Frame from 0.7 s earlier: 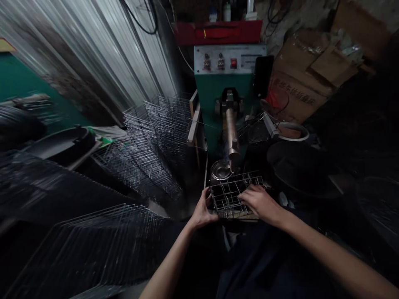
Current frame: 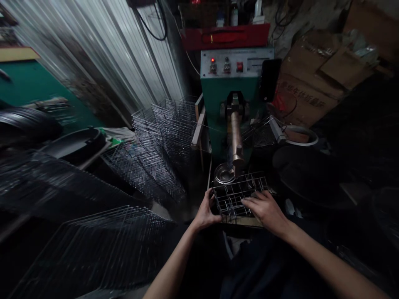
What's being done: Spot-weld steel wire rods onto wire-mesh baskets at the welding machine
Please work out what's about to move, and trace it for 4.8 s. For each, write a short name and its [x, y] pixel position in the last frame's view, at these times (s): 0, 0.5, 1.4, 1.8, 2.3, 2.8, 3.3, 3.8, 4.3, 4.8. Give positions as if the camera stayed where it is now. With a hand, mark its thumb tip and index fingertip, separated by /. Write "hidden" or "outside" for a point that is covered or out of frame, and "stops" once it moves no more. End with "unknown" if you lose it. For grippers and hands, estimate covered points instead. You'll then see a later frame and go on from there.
small wire-mesh basket: [240, 197] [236, 190] [234, 179] [234, 176] [238, 189] [244, 212] [242, 198] [240, 194] [236, 186] [233, 180]
bunch of short steel wire rods: [247, 199] [243, 190] [245, 176] [243, 176] [272, 195] [247, 217] [246, 201] [245, 195] [247, 190] [244, 178]
left hand: [225, 219]/[215, 189] [224, 211]/[214, 184] [222, 191]/[214, 170] [221, 190]/[213, 168] [219, 207]/[215, 181] [238, 221]/[233, 188] [236, 209]/[229, 179] [236, 202]/[226, 174] [235, 188]/[224, 165] [233, 179]/[222, 154]
right hand: [251, 205]/[241, 201] [245, 197]/[239, 195] [244, 178]/[243, 179] [244, 176]/[242, 178] [267, 198]/[271, 199] [244, 218]/[242, 220] [252, 208]/[240, 202] [249, 200]/[238, 196] [241, 185]/[243, 185] [244, 175]/[243, 177]

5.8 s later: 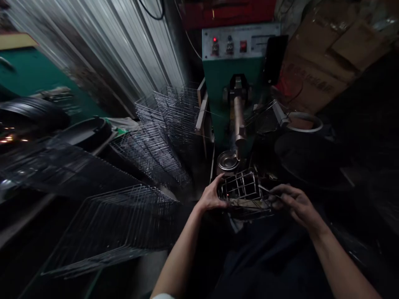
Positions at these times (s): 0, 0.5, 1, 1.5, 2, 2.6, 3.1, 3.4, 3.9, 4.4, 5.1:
small wire-mesh basket: [244, 192] [244, 183] [243, 180] [241, 175] [236, 169] [232, 165] [233, 164] [235, 161] [235, 164] [237, 176] [240, 195]
bunch of short steel wire rods: [269, 193] [249, 184] [247, 181] [246, 173] [245, 167] [246, 161] [247, 160] [247, 160] [249, 161] [273, 178] [270, 191]
left hand: [228, 206]/[224, 175] [238, 193]/[234, 164] [237, 189]/[232, 162] [237, 180]/[231, 156] [236, 170]/[229, 148] [230, 163]/[224, 140] stops
right hand: [278, 195]/[272, 192] [251, 190]/[242, 185] [250, 187]/[241, 182] [249, 178]/[239, 174] [243, 167]/[244, 167] [244, 159]/[245, 159] [245, 158]/[244, 158] [245, 158]/[245, 158] [246, 158]/[246, 160] [277, 178]/[283, 171] [276, 198]/[269, 190]

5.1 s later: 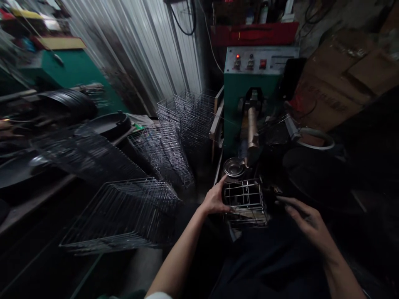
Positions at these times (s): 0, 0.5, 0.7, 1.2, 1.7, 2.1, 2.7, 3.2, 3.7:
small wire-mesh basket: [245, 202] [250, 196] [251, 190] [249, 183] [248, 181] [246, 174] [244, 170] [248, 169] [248, 169]
bunch of short steel wire rods: [278, 200] [252, 195] [254, 190] [254, 183] [254, 179] [256, 172] [257, 168] [283, 183] hidden
left hand: [232, 209]/[227, 174] [242, 204]/[239, 168] [243, 199]/[240, 164] [243, 189]/[241, 155] [246, 184]/[240, 152] [247, 177]/[240, 146] [242, 168]/[239, 140] [227, 168]/[220, 147] [225, 200]/[224, 192]
right hand: [284, 207]/[277, 198] [253, 204]/[244, 195] [257, 197]/[247, 191] [254, 186]/[246, 182] [254, 182]/[249, 179] [252, 173]/[254, 171] [254, 164]/[255, 166] [282, 181]/[281, 182] [298, 203]/[300, 203]

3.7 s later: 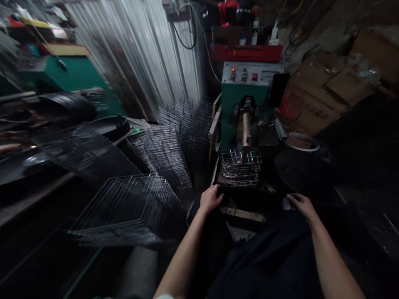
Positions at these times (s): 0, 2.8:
left hand: [222, 195]/[220, 188] [217, 171]/[218, 174]

